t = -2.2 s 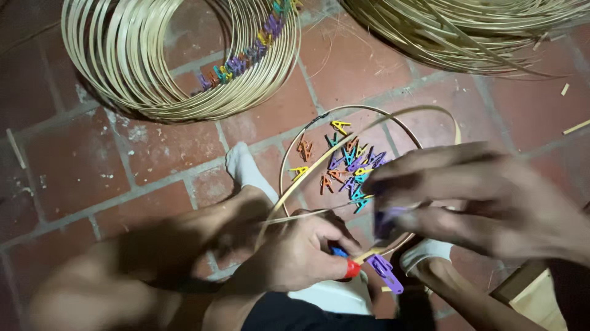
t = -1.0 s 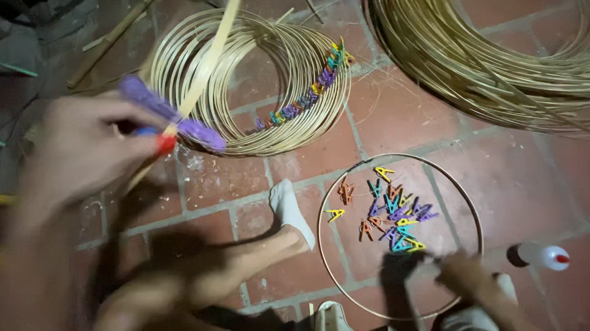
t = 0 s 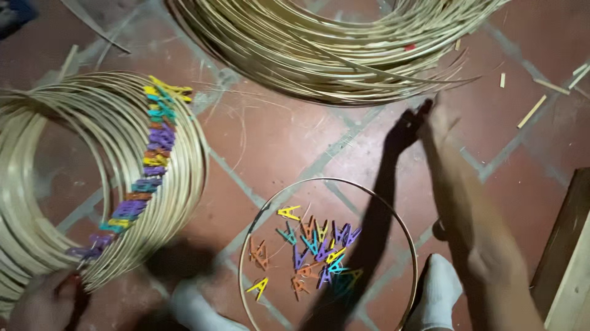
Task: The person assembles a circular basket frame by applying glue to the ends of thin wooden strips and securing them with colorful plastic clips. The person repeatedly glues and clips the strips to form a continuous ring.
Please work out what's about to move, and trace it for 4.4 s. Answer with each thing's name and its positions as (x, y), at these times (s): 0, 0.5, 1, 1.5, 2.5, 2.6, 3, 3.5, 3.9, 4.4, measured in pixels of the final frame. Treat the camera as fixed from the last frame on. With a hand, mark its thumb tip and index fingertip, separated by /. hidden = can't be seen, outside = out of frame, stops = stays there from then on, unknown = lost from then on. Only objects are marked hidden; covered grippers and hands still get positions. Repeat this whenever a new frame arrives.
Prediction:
thin wooden strip hoop: (23, 188) outside outside outside hidden hidden hidden hidden hidden hidden
thin wooden strip hoop: (369, 103) (492, 142) outside outside outside outside outside outside (329, 301) (319, 297)
purple plastic clip: (100, 243) (85, 263) stops
purple plastic clip: (83, 252) (76, 269) stops
thin round template ring: (328, 267) (328, 267) (328, 267) (328, 267) (328, 267) (328, 267) (327, 274) (327, 275) (325, 279) (320, 299)
left hand: (77, 278)/(81, 263) (187, 199)/(188, 190) (210, 204)/(198, 201) (204, 265)/(190, 256) (194, 244)/(197, 235) (195, 241)/(198, 232) (198, 227)/(203, 222) (214, 233)/(215, 225) (240, 238)/(243, 229) (298, 213)/(302, 216)
right hand: (441, 87)/(428, 96) (464, 148)/(479, 134) (502, 248)/(495, 233) (444, 224)/(437, 215) (412, 221)/(406, 227) (410, 225)/(405, 228) (401, 233)/(402, 238) (393, 233)/(392, 233) (380, 230)/(380, 237) (367, 231)/(365, 233)

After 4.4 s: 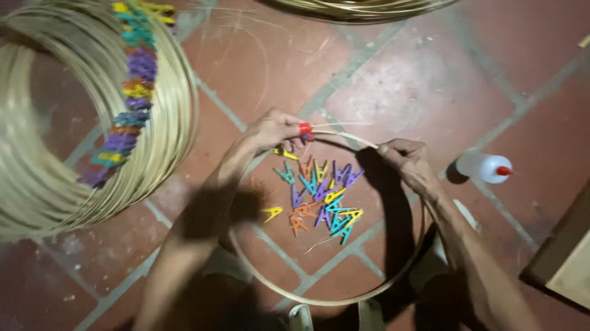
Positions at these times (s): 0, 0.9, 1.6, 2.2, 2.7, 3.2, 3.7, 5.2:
thin wooden strip hoop: (327, 216) (330, 206) outside outside outside outside outside outside
white glue bottle with red cap: (484, 167) (484, 167) (484, 167) (484, 167) (484, 167) (471, 168) (395, 298) outside
left hand: (304, 129)/(308, 134) (344, 104)/(346, 110) outside outside outside outside outside outside
right hand: (381, 149)/(378, 152) (385, 131)/(380, 132) outside outside outside (457, 158)/(489, 144) (393, 295)/(413, 248) outside

